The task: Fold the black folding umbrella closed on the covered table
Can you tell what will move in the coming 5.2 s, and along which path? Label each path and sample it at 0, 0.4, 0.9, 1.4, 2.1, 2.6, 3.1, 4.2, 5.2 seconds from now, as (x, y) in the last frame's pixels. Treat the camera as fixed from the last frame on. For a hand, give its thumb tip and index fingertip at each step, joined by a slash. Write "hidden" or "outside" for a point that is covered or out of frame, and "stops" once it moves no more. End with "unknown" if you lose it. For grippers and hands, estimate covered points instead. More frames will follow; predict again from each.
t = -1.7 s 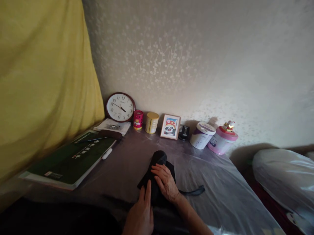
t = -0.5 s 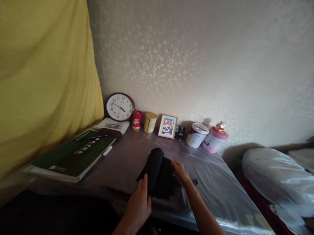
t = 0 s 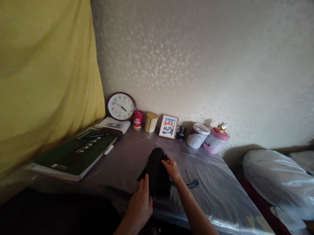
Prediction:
black folding umbrella: (156, 172) (156, 172) (154, 172) (153, 172) (153, 169) (153, 172) (154, 170) (152, 170) (150, 169)
left hand: (147, 196)/(147, 175) (147, 196)/(147, 175) (146, 196)/(146, 175) (146, 195)/(145, 172) (145, 194)/(148, 174) (146, 193)/(146, 173) (146, 194)/(145, 173) (145, 193)/(142, 174) (141, 193)/(145, 169)
right hand: (162, 160)/(163, 157) (159, 160)/(159, 156) (156, 161)/(157, 155) (153, 163)/(152, 155) (151, 168)/(145, 166) (153, 149)/(149, 150) (167, 155)/(164, 158) (157, 156)/(158, 152) (149, 161)/(147, 154)

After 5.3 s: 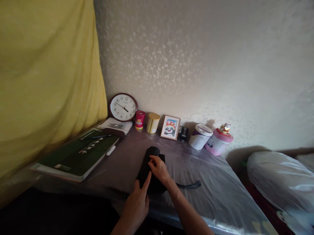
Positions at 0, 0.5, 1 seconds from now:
right hand: (150, 163)/(148, 156) (149, 161)/(143, 158) (158, 147)/(156, 146)

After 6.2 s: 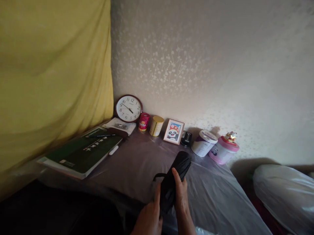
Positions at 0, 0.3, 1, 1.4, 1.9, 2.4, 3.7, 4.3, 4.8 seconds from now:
black folding umbrella: (174, 181) (174, 183) (172, 182) (173, 180) (168, 181) (167, 180) (164, 181) (165, 182) (160, 180)
left hand: (164, 219)/(161, 185) (172, 220)/(169, 190) unknown
right hand: (174, 170)/(174, 169) (178, 170)/(170, 173) (174, 171)/(172, 170) (175, 171)/(173, 170) (173, 178)/(168, 173) (175, 185)/(174, 183) (164, 176)/(158, 169) (195, 188)/(191, 186) (197, 194)/(192, 191)

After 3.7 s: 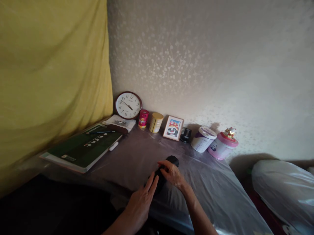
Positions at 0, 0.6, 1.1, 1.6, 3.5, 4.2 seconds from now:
black folding umbrella: (162, 175) (164, 176) (159, 174) (159, 170) (159, 165) (168, 173)
left hand: (143, 201)/(157, 177) (141, 201)/(156, 179) (139, 182)/(142, 167) (140, 183)/(144, 165) (150, 189)/(152, 174) (151, 193)/(157, 177)
right hand: (162, 170)/(157, 164) (193, 181)/(189, 179) (195, 187)/(190, 184) (196, 188)/(191, 184) (170, 177)/(171, 182) (196, 184)/(197, 189)

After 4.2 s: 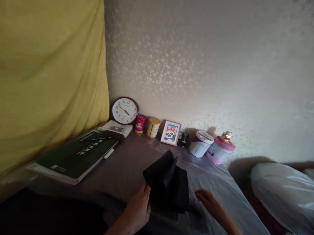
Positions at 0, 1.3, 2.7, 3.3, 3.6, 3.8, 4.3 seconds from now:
black folding umbrella: (166, 181) (169, 190) (166, 186) (167, 189) stops
left hand: (148, 204)/(153, 186) (146, 212)/(155, 182) (144, 210)/(160, 189) (144, 210)/(161, 189) (145, 211)/(160, 189) (145, 210)/(160, 189) (144, 213)/(158, 187)
right hand: (195, 192)/(196, 197) (171, 171)/(166, 169) (159, 179)/(155, 178) (171, 161)/(168, 159) (164, 166)/(160, 168) (169, 161)/(166, 162) (192, 186)/(189, 188)

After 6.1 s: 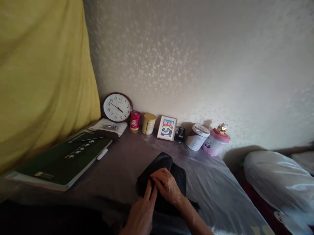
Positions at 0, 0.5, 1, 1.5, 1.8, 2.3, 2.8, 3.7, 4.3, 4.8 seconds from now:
left hand: (143, 210)/(156, 185) (142, 208)/(153, 186) (144, 207)/(153, 181) (147, 205)/(154, 181) (147, 206)/(153, 182) (148, 205)/(154, 183) (155, 197)/(158, 193) (151, 196)/(157, 180) (149, 197)/(153, 182) (147, 208)/(154, 182)
right hand: (155, 178)/(149, 176) (160, 158)/(156, 159) (168, 155)/(165, 156) (184, 182)/(183, 182) (184, 178)/(183, 177) (166, 161)/(165, 160) (159, 160)/(157, 164) (161, 159)/(156, 159) (167, 154)/(163, 157) (184, 178)/(181, 180)

